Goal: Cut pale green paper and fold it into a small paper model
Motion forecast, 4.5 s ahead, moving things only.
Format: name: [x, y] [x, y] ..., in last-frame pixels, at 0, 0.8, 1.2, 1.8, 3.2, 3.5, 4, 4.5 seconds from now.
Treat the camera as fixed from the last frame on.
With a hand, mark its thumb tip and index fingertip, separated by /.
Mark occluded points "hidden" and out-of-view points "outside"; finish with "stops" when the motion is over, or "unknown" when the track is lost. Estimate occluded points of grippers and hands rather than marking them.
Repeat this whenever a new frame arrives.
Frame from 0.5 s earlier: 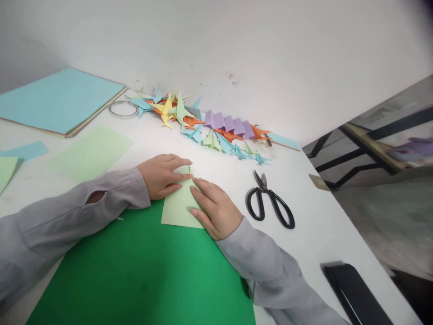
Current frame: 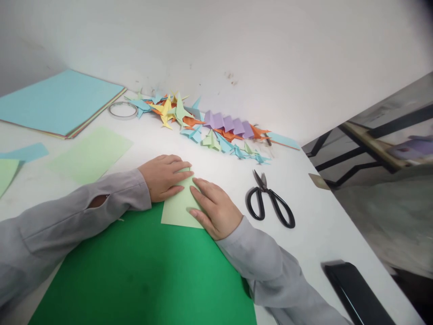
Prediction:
left hand: [183, 188]/[193, 174] [182, 187]/[193, 174] [183, 188]/[193, 174] [184, 189]/[193, 175] [188, 189]/[194, 168] [188, 189]/[191, 164] [187, 190]/[194, 173] [186, 195]/[194, 174]

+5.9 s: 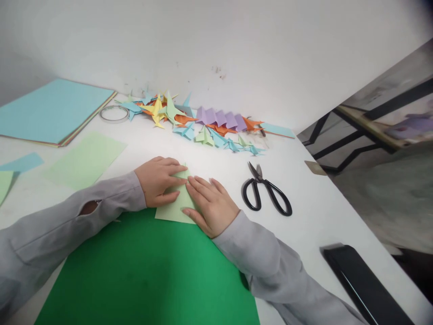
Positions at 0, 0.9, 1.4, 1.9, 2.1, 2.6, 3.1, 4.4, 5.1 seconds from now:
left hand: [179, 193]/[186, 184] [178, 196]/[185, 185] [178, 197]/[186, 185] [177, 197]/[184, 187] [178, 197]/[183, 188] [176, 197]/[181, 187] [175, 180]/[187, 173] [185, 179]/[188, 164] [184, 179]/[185, 159]
right hand: [183, 209]/[186, 185] [195, 245]/[198, 216] [177, 214]/[189, 183] [173, 190]/[185, 167] [171, 187]/[183, 166] [167, 191]/[181, 168] [170, 195]/[184, 169] [171, 195]/[187, 173] [187, 188]/[191, 179]

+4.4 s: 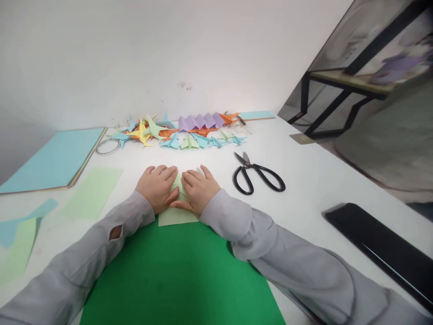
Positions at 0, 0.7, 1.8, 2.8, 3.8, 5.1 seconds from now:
pale green folded paper: [179, 202] [176, 203] [175, 209] [176, 212] [176, 207] [174, 208]
left hand: [178, 186]/[179, 172] [178, 186]/[175, 169] [178, 174]/[172, 177] [182, 173]/[172, 179] [174, 163]/[163, 174] [184, 183]/[176, 183]
right hand: [168, 204]/[180, 181] [183, 194]/[184, 185] [170, 183]/[179, 184] [172, 183]/[181, 185] [167, 184]/[186, 187] [170, 187]/[186, 190]

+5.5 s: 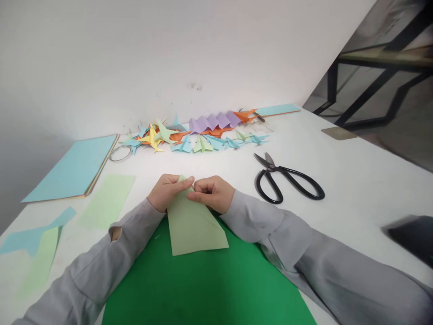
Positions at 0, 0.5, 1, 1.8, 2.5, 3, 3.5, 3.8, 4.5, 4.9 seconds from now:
left hand: [198, 177]/[190, 193] [196, 179]/[189, 191] [191, 172]/[186, 186] [187, 192]/[183, 191] [193, 214]/[198, 196] [188, 223]/[196, 199] [189, 225]/[194, 201] [182, 221]/[195, 201] stops
right hand: [185, 197]/[206, 198] [184, 193]/[203, 199] [188, 182]/[203, 192] [194, 192]/[191, 187] [191, 192]/[192, 191] [192, 195]/[191, 185] stops

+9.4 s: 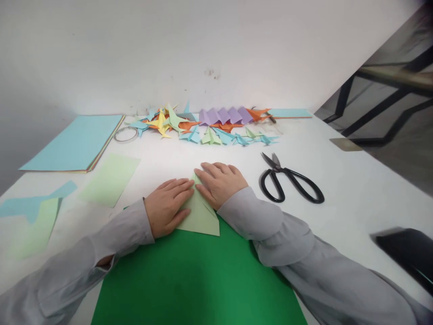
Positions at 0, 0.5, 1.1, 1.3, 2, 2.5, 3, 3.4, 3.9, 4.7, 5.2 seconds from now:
left hand: [190, 210]/[197, 191] [188, 211]/[198, 192] [188, 212]/[196, 193] [188, 211]/[194, 191] [187, 212]/[194, 195] [187, 211]/[194, 194] [187, 212]/[194, 195] [187, 212]/[193, 195] [185, 211]/[192, 193] [185, 208]/[193, 193] [177, 223]/[183, 214]
right hand: [198, 185]/[197, 170] [196, 184]/[195, 170] [196, 184]/[193, 171] [196, 185]/[193, 171] [195, 184]/[191, 177] stops

